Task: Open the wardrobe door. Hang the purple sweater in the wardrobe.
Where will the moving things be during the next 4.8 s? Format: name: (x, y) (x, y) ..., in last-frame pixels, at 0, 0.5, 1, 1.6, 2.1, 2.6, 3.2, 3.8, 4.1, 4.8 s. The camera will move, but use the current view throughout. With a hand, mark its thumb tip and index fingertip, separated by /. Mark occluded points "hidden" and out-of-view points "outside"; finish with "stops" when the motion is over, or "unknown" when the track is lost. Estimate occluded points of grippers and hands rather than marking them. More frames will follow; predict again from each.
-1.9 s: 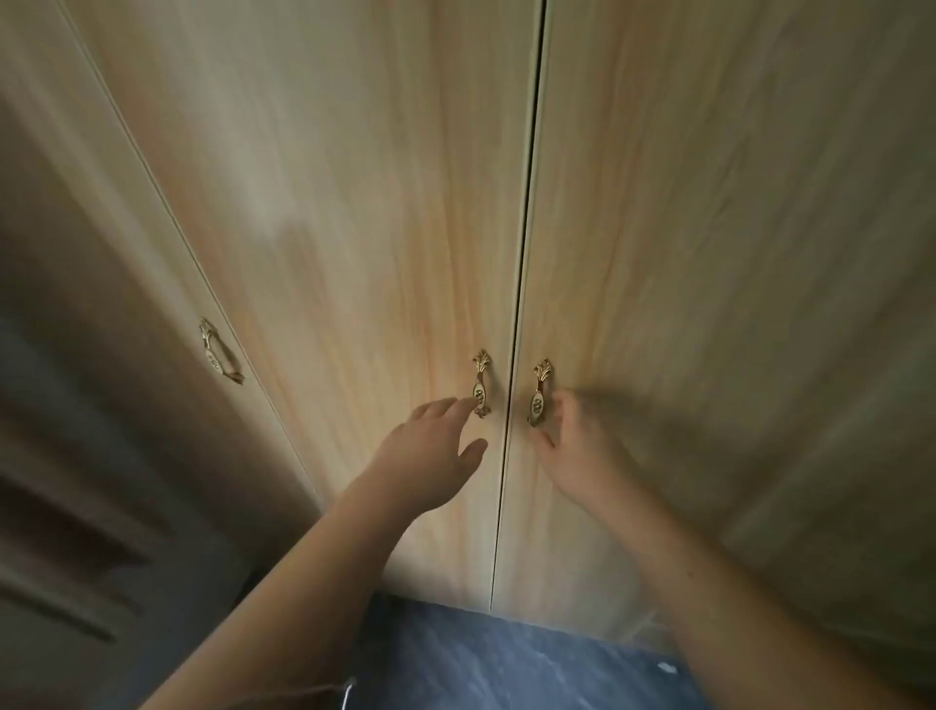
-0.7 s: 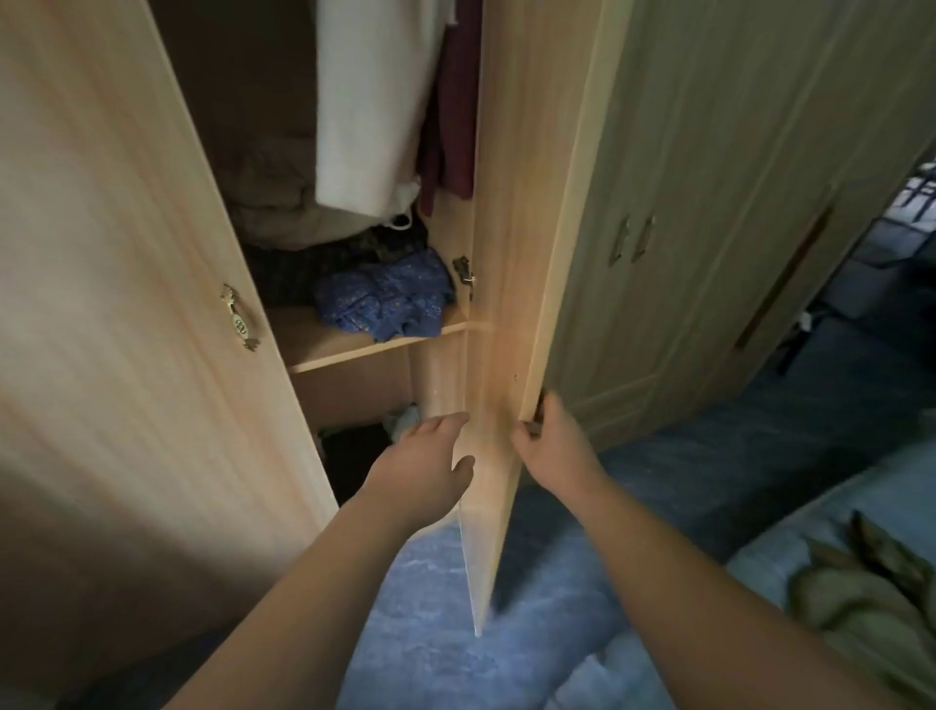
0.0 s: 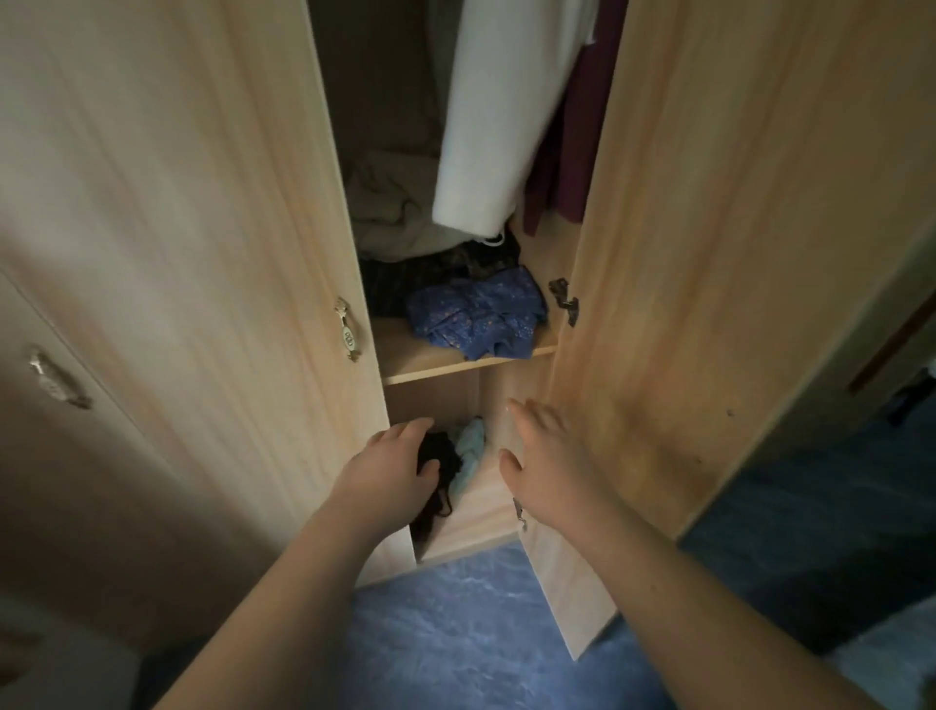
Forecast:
wooden wardrobe door (left-hinged): (212, 278) (214, 239) (173, 259) outside outside outside hidden hidden hidden hidden
left hand: (435, 456)/(429, 414) (364, 339)/(354, 313) (354, 421)/(334, 403) (92, 663)/(44, 605) outside outside unknown
right hand: (502, 448)/(513, 398) (432, 397)/(441, 352) (382, 395)/(388, 340) outside outside outside unknown

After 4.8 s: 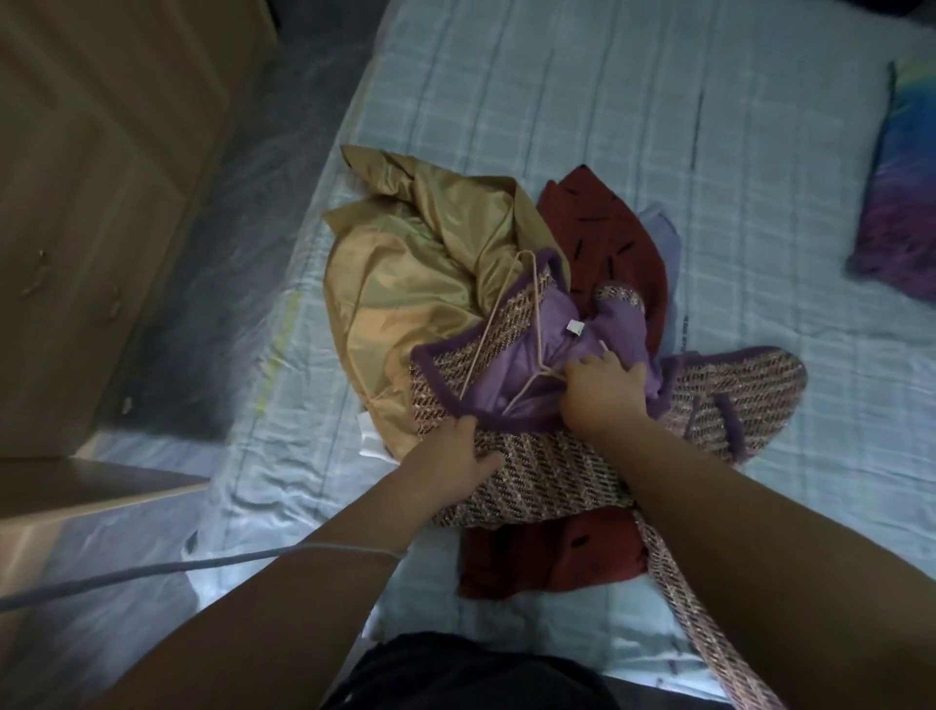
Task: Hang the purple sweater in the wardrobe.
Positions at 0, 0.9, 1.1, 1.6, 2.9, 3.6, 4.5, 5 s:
purple tweed sweater with hanger: (541, 417) (541, 429) (562, 423) (548, 426) (697, 440) (679, 428) (707, 417) outside
left hand: (502, 453)/(474, 429) (514, 446)/(512, 453) (526, 441)/(525, 446) (558, 458)/(559, 472) (888, 472)/(890, 473) (928, 422)/outside unknown
right hand: (573, 390)/(566, 376) (624, 462)/(619, 404) (677, 446)/(678, 403) (631, 468)/(638, 424) outside outside unknown

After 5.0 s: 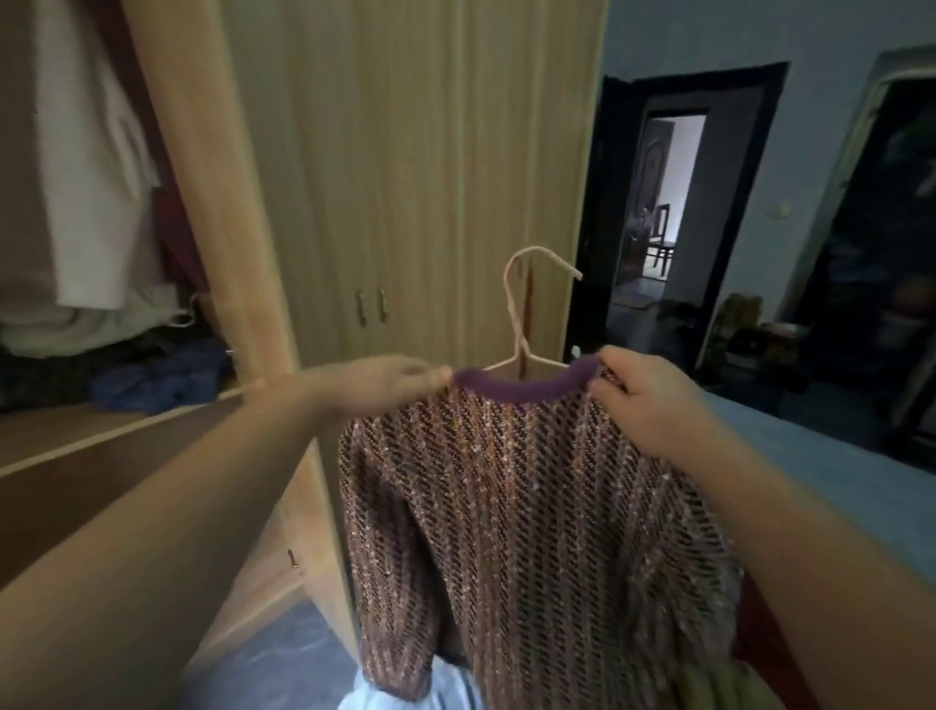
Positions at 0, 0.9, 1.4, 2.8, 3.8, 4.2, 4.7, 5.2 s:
purple tweed sweater with hanger: (526, 542) (75, 528) (40, 456) outside outside outside outside outside
left hand: (458, 374)/(451, 389) outside outside outside outside outside outside outside
right hand: (590, 381)/(591, 386) (189, 374)/(207, 323) (130, 280)/(99, 273) outside outside outside outside outside

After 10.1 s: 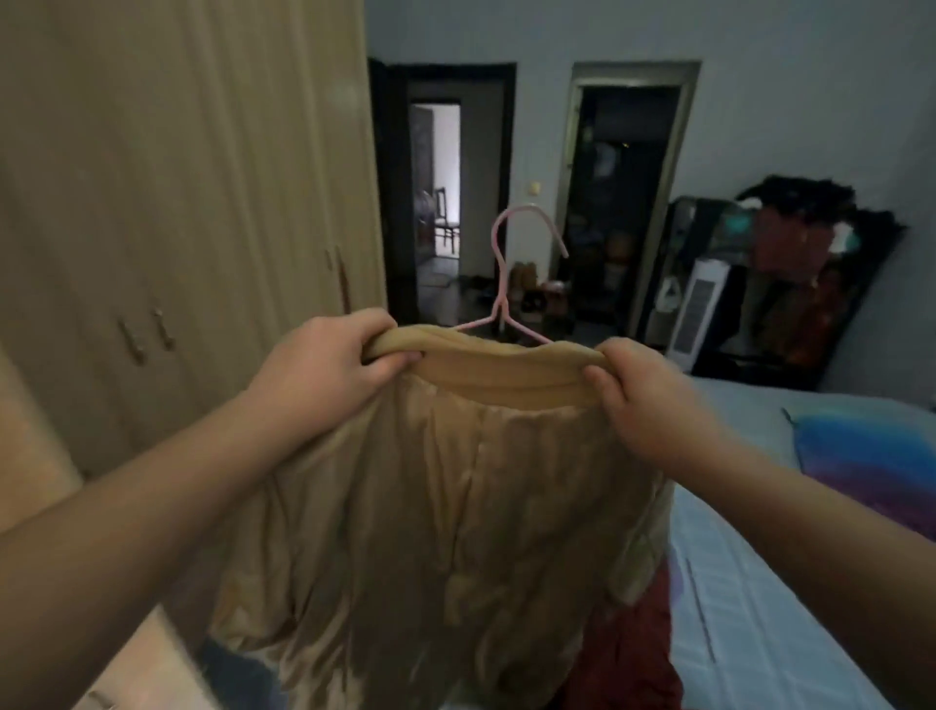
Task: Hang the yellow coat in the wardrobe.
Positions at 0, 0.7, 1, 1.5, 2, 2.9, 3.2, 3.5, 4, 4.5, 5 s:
yellow satin coat with hanger: (453, 534) outside hidden hidden hidden hidden hidden hidden hidden hidden hidden
right hand: (583, 369)/(588, 377) outside unknown

